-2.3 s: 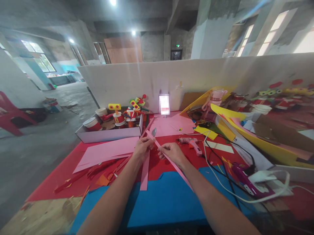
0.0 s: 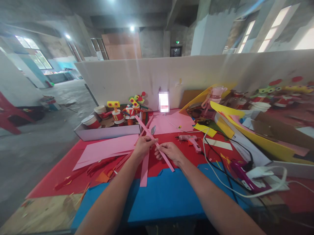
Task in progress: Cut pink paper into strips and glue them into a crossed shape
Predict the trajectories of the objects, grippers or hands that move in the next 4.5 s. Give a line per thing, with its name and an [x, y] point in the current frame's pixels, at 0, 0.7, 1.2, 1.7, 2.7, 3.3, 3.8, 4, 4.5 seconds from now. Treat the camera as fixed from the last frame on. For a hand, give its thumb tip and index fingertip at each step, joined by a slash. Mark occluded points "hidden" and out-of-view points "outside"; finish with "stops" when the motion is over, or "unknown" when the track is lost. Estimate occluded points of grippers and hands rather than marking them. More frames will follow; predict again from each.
narrow folded pink paper strip: [155, 143] [146, 137] [138, 135] [152, 126] [159, 136] [154, 133] [160, 138] [165, 136] [171, 128]
left hand: [159, 140]/[155, 144] [151, 135]/[147, 140] [143, 131]/[139, 137] [141, 128]/[139, 131] [159, 136]/[159, 143] [152, 132]/[152, 138] [159, 137]/[159, 144] [153, 134]/[154, 141] [138, 128]/[142, 133]
right hand: [155, 145]/[155, 151] [154, 148]/[155, 153] [155, 147]/[157, 152] [174, 131]/[171, 134] [166, 133]/[161, 142] [184, 126]/[177, 129] [164, 136]/[165, 145] [168, 134]/[170, 144] [175, 130]/[174, 139]

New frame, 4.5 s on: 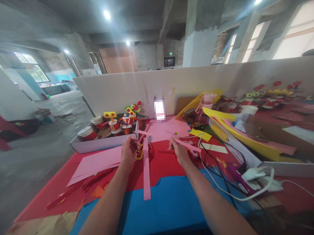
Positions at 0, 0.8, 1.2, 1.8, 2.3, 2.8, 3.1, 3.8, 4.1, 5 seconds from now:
narrow folded pink paper strip: [167, 136] [149, 143] [146, 142] [161, 144] [164, 141] [134, 148] [125, 155] [129, 154] stops
pink paper strip: [146, 167] [146, 167] [146, 167] [146, 167] [146, 167] [146, 167] [146, 167] [152, 167] [170, 169] [171, 175]
left hand: [135, 137]/[139, 142] [148, 142]/[146, 152] [145, 141]/[146, 150] [149, 142]/[148, 153] [144, 141]/[144, 149] [137, 145]/[136, 151] [122, 155]/[119, 165] [151, 165]/[150, 158] [166, 158]/[165, 159] [157, 148]/[154, 153]
right hand: [171, 137]/[170, 147] [168, 139]/[169, 147] [164, 142]/[165, 148] [165, 141]/[166, 150] [170, 138]/[171, 146] [178, 135]/[172, 142] [167, 141]/[166, 149] [163, 144]/[164, 152] [166, 141]/[159, 152] [157, 154]/[157, 161]

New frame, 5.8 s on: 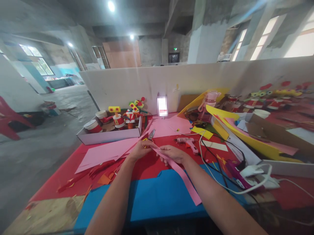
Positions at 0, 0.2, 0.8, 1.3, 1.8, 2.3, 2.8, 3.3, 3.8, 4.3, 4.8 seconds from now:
pink paper strip: [177, 168] [177, 162] [181, 153] [183, 156] stops
left hand: [154, 149]/[157, 149] [152, 147]/[155, 147] [156, 149]/[159, 149] [156, 147]/[159, 148] [157, 146]/[156, 142] [158, 145]/[158, 144] [158, 144]/[156, 144] [159, 145]/[156, 139] [159, 144]/[155, 141] [159, 144]/[157, 141] [160, 145]/[158, 144]
right hand: [157, 150]/[157, 156] [160, 153]/[161, 157] [157, 153]/[159, 150] [159, 151]/[163, 151] [159, 146]/[162, 149] [158, 146]/[161, 150] [159, 145]/[162, 148] [159, 144]/[163, 149] [158, 144]/[163, 149] [159, 143]/[160, 146] [160, 144]/[159, 146]

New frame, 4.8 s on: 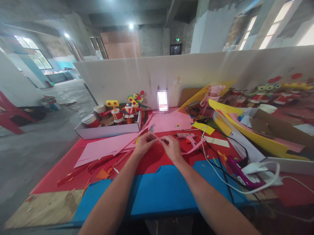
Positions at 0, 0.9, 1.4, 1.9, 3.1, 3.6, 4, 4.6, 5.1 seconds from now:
pink paper strip: [184, 153] [183, 153] [183, 152] [167, 145] [184, 154] [185, 154] [186, 154] [186, 155] [188, 155]
left hand: [159, 140]/[157, 139] [159, 138]/[158, 138] [158, 139]/[159, 140] [152, 135]/[153, 137] [159, 138]/[159, 141] [156, 136]/[156, 139] [153, 135]/[153, 138] [157, 137]/[157, 140] [157, 137]/[157, 140]
right hand: [159, 139]/[158, 141] [160, 139]/[160, 143] [159, 138]/[160, 143] [160, 148]/[162, 140] [159, 140]/[158, 143] stops

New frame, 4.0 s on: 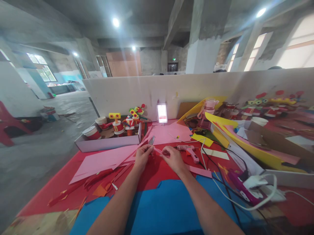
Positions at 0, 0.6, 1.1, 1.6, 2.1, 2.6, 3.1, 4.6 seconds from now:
pink paper strip: [187, 167] [188, 168] [190, 169] [191, 170] [192, 171] [192, 171] [194, 170] [188, 167]
left hand: [155, 147]/[154, 150] [159, 149]/[158, 152] [158, 149]/[158, 152] [158, 149]/[159, 152] [162, 150]/[160, 156] stops

